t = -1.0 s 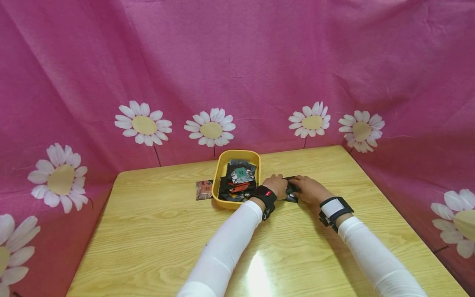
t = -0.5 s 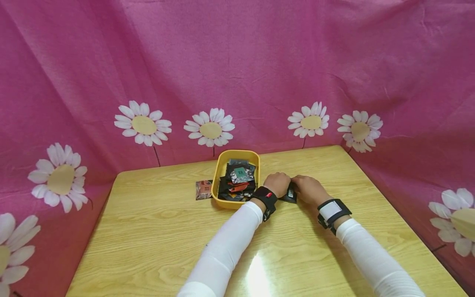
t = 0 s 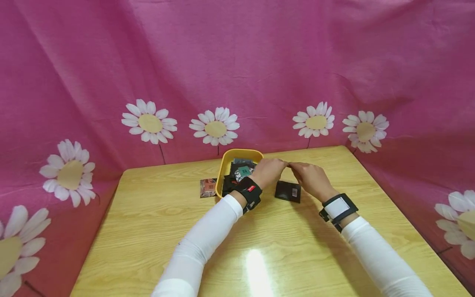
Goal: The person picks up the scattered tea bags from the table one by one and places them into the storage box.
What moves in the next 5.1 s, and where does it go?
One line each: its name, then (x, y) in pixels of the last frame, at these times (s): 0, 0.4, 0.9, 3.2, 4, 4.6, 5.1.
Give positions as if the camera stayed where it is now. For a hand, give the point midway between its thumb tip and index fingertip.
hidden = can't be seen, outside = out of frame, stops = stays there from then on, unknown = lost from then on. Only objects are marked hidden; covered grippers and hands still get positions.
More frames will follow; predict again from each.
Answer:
black tea bag packet: (287, 165) (262, 164) (241, 176) (240, 178) (240, 178) hidden hidden
black tea bag packet: (288, 191) (288, 191) (288, 191) (295, 194) (286, 173) (248, 178) (239, 188)
left hand: (284, 167) (261, 164) (240, 173) (287, 192) (279, 174) (248, 174) (241, 182)
right hand: (290, 166) (266, 163) (246, 173) (292, 193) (288, 172) (255, 175) (246, 183)

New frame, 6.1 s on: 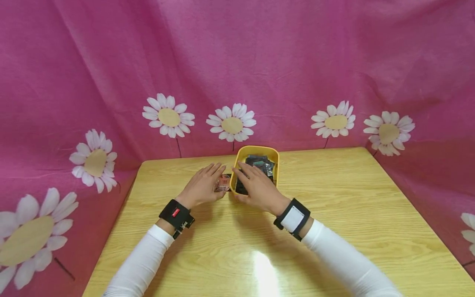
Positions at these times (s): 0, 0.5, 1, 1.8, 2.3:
red patterned tea bag packet: (223, 183) (219, 186) (215, 188) (216, 187) (224, 171)
left hand: (229, 178) (218, 184) (224, 185) (221, 186) (228, 171)
right hand: (237, 180) (215, 185) (220, 186) (223, 189) (232, 172)

